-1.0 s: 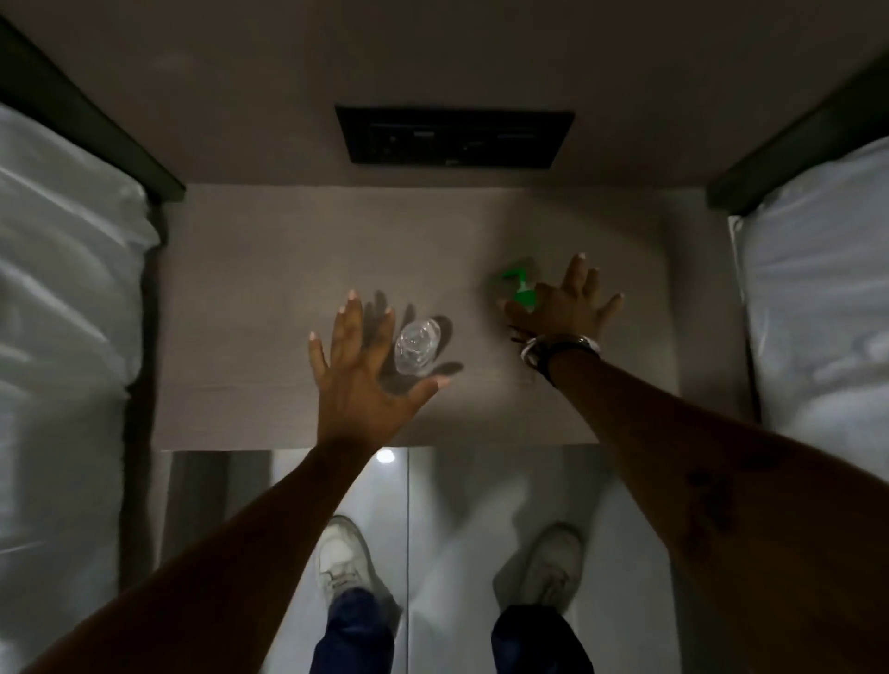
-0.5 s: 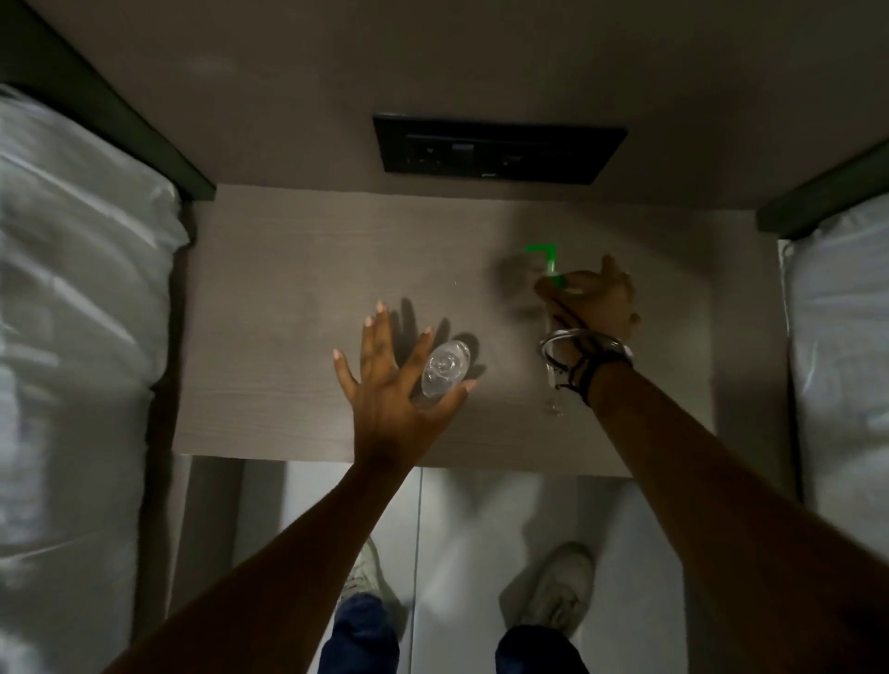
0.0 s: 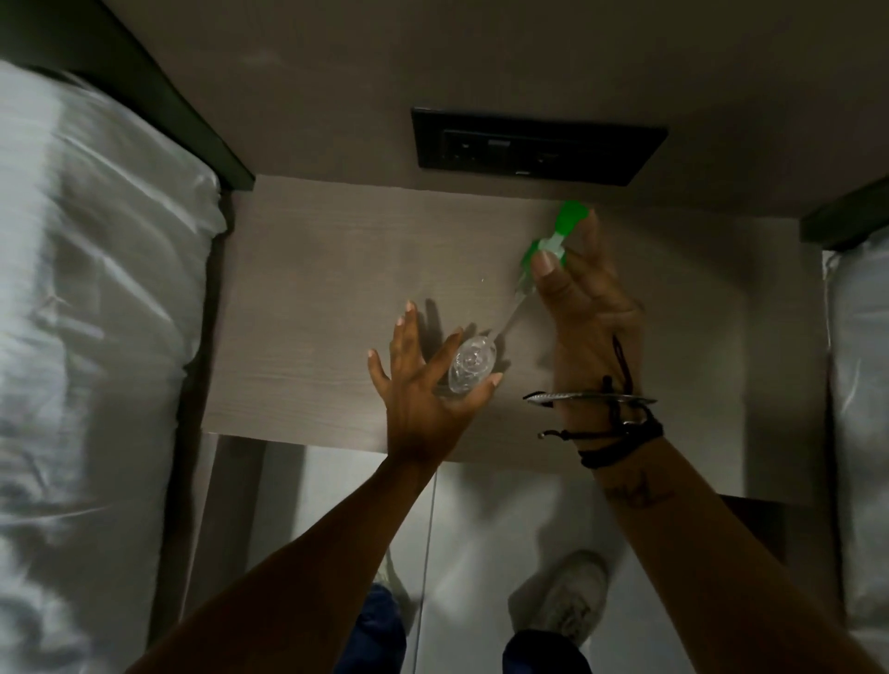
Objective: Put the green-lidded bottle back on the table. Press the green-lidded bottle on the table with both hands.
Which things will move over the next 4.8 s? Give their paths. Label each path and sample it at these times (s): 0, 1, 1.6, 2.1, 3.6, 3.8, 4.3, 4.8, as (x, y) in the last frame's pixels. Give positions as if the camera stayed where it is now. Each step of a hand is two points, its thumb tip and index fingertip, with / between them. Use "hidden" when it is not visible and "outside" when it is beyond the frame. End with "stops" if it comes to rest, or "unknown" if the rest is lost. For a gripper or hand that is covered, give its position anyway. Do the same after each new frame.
green pump cap with tube: (553, 243) (479, 357) (476, 353) (476, 349) (480, 354) (478, 352) (474, 351) (486, 338)
left hand: (495, 377)/(466, 327) (491, 368)/(475, 338) (490, 372)/(466, 323) (483, 368)/(462, 317) (486, 372)/(467, 319) (484, 372)/(468, 320) (484, 367)/(475, 336) (497, 371)/(489, 323)
right hand: (508, 277)/(514, 256) (475, 374)/(479, 342) (463, 380)/(484, 342) (443, 383)/(464, 327) (455, 374)/(480, 342) (457, 375)/(470, 325) (466, 371)/(469, 340) (472, 356)/(491, 334)

